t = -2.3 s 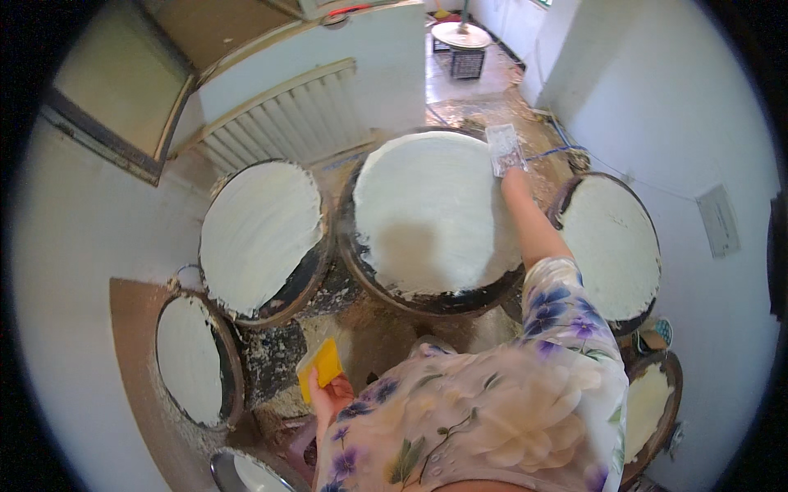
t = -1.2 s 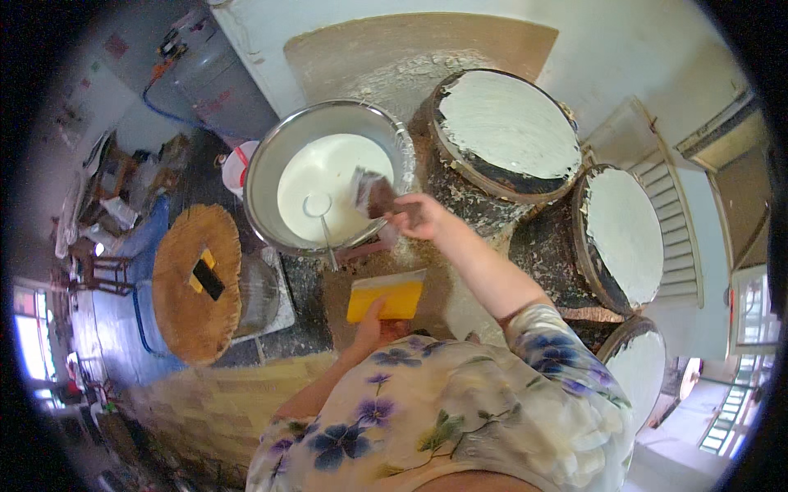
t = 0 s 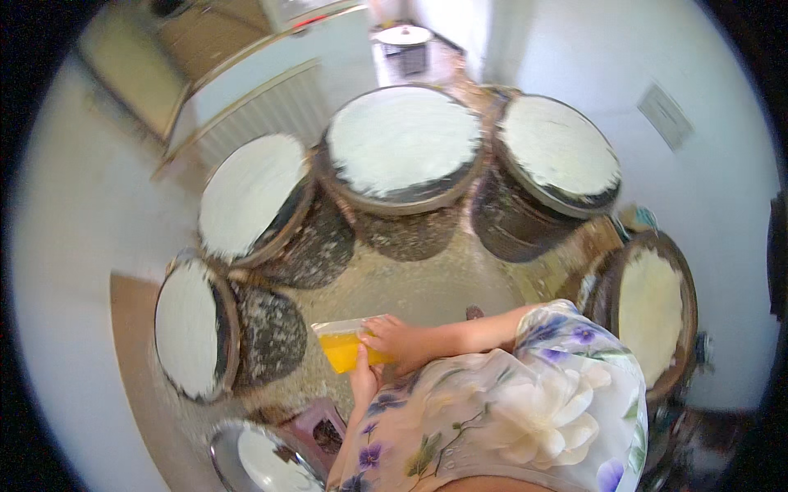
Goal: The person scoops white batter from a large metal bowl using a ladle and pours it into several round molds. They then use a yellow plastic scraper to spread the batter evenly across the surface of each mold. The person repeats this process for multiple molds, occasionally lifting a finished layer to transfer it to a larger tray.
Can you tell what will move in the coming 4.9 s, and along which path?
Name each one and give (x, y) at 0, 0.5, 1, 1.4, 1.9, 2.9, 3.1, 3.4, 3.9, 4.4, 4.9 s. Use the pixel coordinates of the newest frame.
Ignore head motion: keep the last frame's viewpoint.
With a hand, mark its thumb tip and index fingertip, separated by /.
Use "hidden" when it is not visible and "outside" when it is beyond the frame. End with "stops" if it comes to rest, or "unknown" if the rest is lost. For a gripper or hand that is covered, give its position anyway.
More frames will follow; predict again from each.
yellow plastic scraper: (348, 346) (486, 227) (509, 196) (480, 160) (467, 122) (592, 206) (599, 197) (606, 179) (629, 182) (630, 210) (627, 217)
large thin round pancake: (559, 146) (559, 146) (559, 146) (559, 146) (559, 146) (559, 146) (559, 146) (559, 146) (559, 146) (564, 147) (575, 140)
left hand: (359, 348)/(366, 337) (475, 286)/(476, 283) (489, 265)/(491, 269) (453, 243)/(458, 248) (414, 247)/(421, 251) (487, 206)/(492, 217) (499, 192)/(504, 200) (516, 185)/(518, 194) (498, 160)/(494, 164) (502, 144)/(500, 148) (537, 120)/(537, 122)
right hand: (388, 364)/(365, 334) (506, 241)/(501, 233) (518, 204)/(516, 193) (490, 170)/(490, 168) (478, 128)/(477, 128) (592, 213)/(595, 210) (600, 205)/(602, 202) (609, 188)/(609, 187) (627, 191)/(630, 191) (629, 219)/(630, 222) (627, 228)/(629, 225)

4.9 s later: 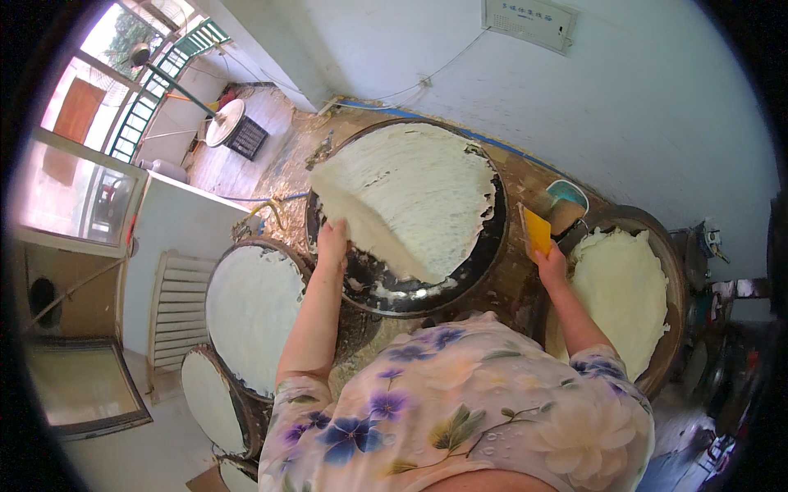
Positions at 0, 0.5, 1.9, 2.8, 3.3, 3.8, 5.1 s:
yellow plastic scraper: (534, 231) (520, 236) (347, 320) (601, 365) (678, 371) (591, 362) outside
large thin round pancake: (404, 200) (347, 195) (237, 459) (433, 448) (629, 346) (609, 341) (609, 341)
left hand: (342, 220)/(345, 217) (232, 207)/(230, 205) (220, 488)/(220, 478) outside (572, 409)/(588, 403) (493, 437)/(491, 426) outside
right hand: (538, 250)/(542, 240) (524, 241)/(529, 232) (356, 322)/(348, 316) (609, 379)/(598, 347) (682, 373)/(678, 358) (595, 366)/(593, 358) outside

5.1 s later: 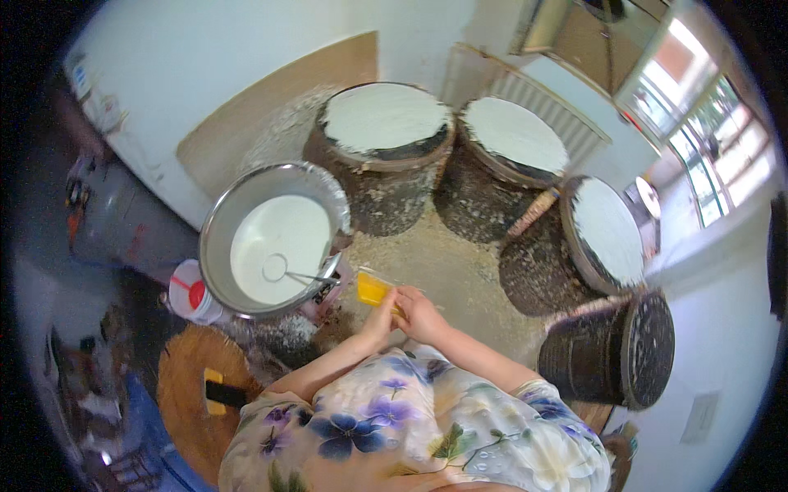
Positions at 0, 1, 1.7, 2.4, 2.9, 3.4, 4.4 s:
yellow plastic scraper: (374, 288) (297, 321) (321, 305) (310, 297) (255, 310) (389, 299) (648, 344)
wide metal spatula: (329, 271) (315, 229) (312, 224) (336, 231) (322, 239) (471, 228) (660, 372)
long-handled metal ladle: (291, 272) (264, 260) (292, 246) (283, 236) (264, 223) (465, 210) (707, 328)
left hand: (394, 294)/(404, 296) (299, 317)/(298, 325) (324, 309)/(319, 317) (311, 300)/(311, 298) (256, 315)/(249, 304) (397, 309)/(374, 283) (647, 348)/(644, 342)
right hand: (397, 315)/(394, 295) (340, 236)/(322, 228) (342, 229)/(330, 223) (383, 251)/(372, 216) (362, 273)/(362, 268) (478, 281)/(479, 271) (630, 388)/(629, 387)

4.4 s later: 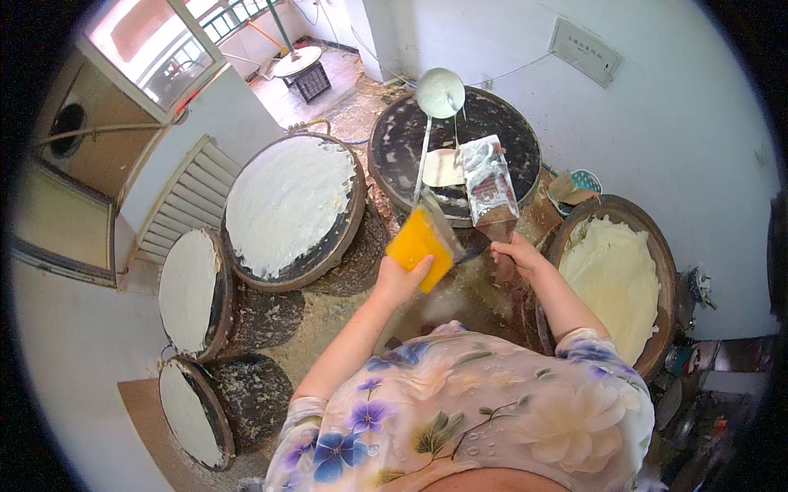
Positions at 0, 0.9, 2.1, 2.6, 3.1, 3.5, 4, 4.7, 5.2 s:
yellow plastic scraper: (424, 245) outside outside (300, 460) (342, 335) (346, 330) (341, 336) (346, 321) (345, 310)
wide metal spatula: (489, 184) (465, 198) (444, 194) (512, 183) (463, 174) (463, 169) (525, 168) (492, 145) (409, 164)
long-handled metal ladle: (431, 121) outside hidden hidden hidden hidden hidden hidden hidden
left hand: (426, 256)/(418, 248) (271, 487)/(276, 481) (295, 481)/(298, 476) (294, 446)/(297, 440) (336, 337)/(344, 331) (339, 334)/(345, 327) (334, 339)/(344, 336) (341, 324)/(346, 320) (338, 314)/(344, 309)
right hand: (492, 241)/(491, 239) (493, 233)/(483, 220) (456, 227)/(455, 209) (510, 217)/(511, 203) (494, 205)/(487, 202) (470, 211)/(470, 196) (529, 199)/(524, 186) (505, 174)/(504, 173) (441, 190)/(432, 182)

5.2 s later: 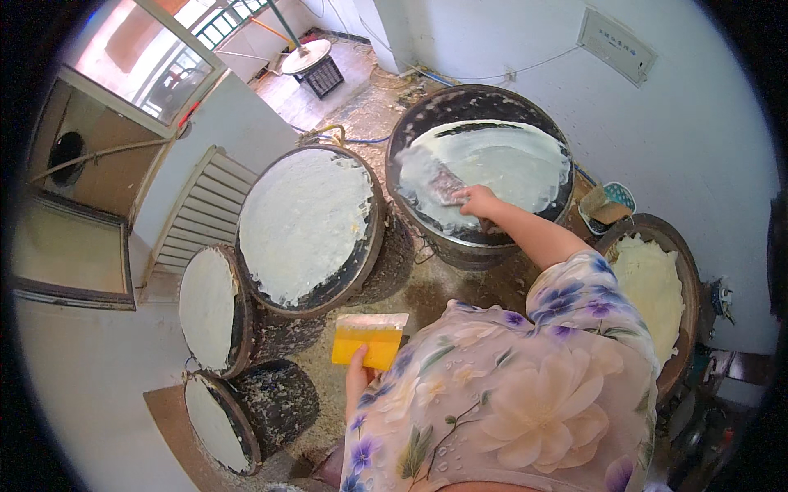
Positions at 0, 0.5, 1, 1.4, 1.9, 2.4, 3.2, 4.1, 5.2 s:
yellow plastic scraper: (368, 341) (366, 338) (365, 330) (362, 326) (364, 323) (363, 322) (383, 290) (354, 386) outside
wide metal spatula: (433, 176) (546, 146) (425, 163) (508, 123) (437, 135) (492, 108) (576, 145) (232, 316) (302, 485)
left hand: (361, 347)/(367, 339) (359, 341)/(365, 334) (358, 334)/(368, 332) (356, 329)/(366, 328) (357, 328)/(367, 326) (356, 325)/(366, 324) (377, 292)/(382, 289) (361, 393)/(364, 384) outside
right hand: (468, 205)/(458, 195) (552, 176)/(549, 169) (461, 184)/(452, 176) (524, 148)/(524, 148) (465, 161)/(458, 152) (506, 128)/(506, 130) (584, 174)/(582, 169) (274, 301)/(260, 301) (300, 478)/(301, 473)

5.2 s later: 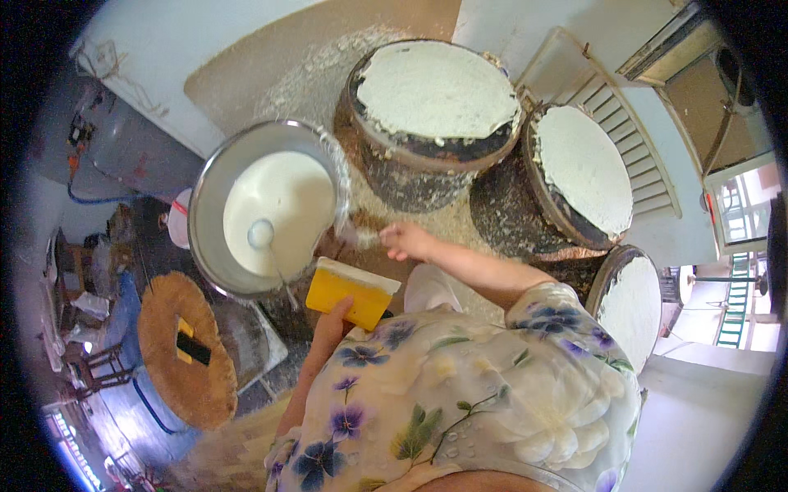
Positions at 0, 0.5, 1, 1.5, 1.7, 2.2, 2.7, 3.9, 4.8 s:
yellow plastic scraper: (351, 293) (415, 168) (473, 174) (381, 152) (383, 160) (492, 132) (529, 92) (502, 289) (487, 470)
large thin round pancake: (436, 91) (436, 91) (436, 91) (436, 91) (436, 91) (436, 91) (440, 91) (477, 61) (533, 431)
left hand: (348, 299)/(351, 293) (401, 204)/(407, 207) (391, 204)/(399, 210) (376, 224)/(386, 228) (376, 227)/(384, 230) (378, 204)/(387, 214) (417, 154)/(418, 135) (461, 42)/(456, 35) (562, 479)/(570, 470)
right hand: (380, 244)/(379, 237) (429, 187)/(428, 182) (467, 181)/(469, 174) (387, 156)/(390, 156) (405, 173)/(403, 161) (503, 139)/(502, 133) (523, 99)/(524, 102) (491, 299)/(493, 294) (483, 475)/(488, 467)

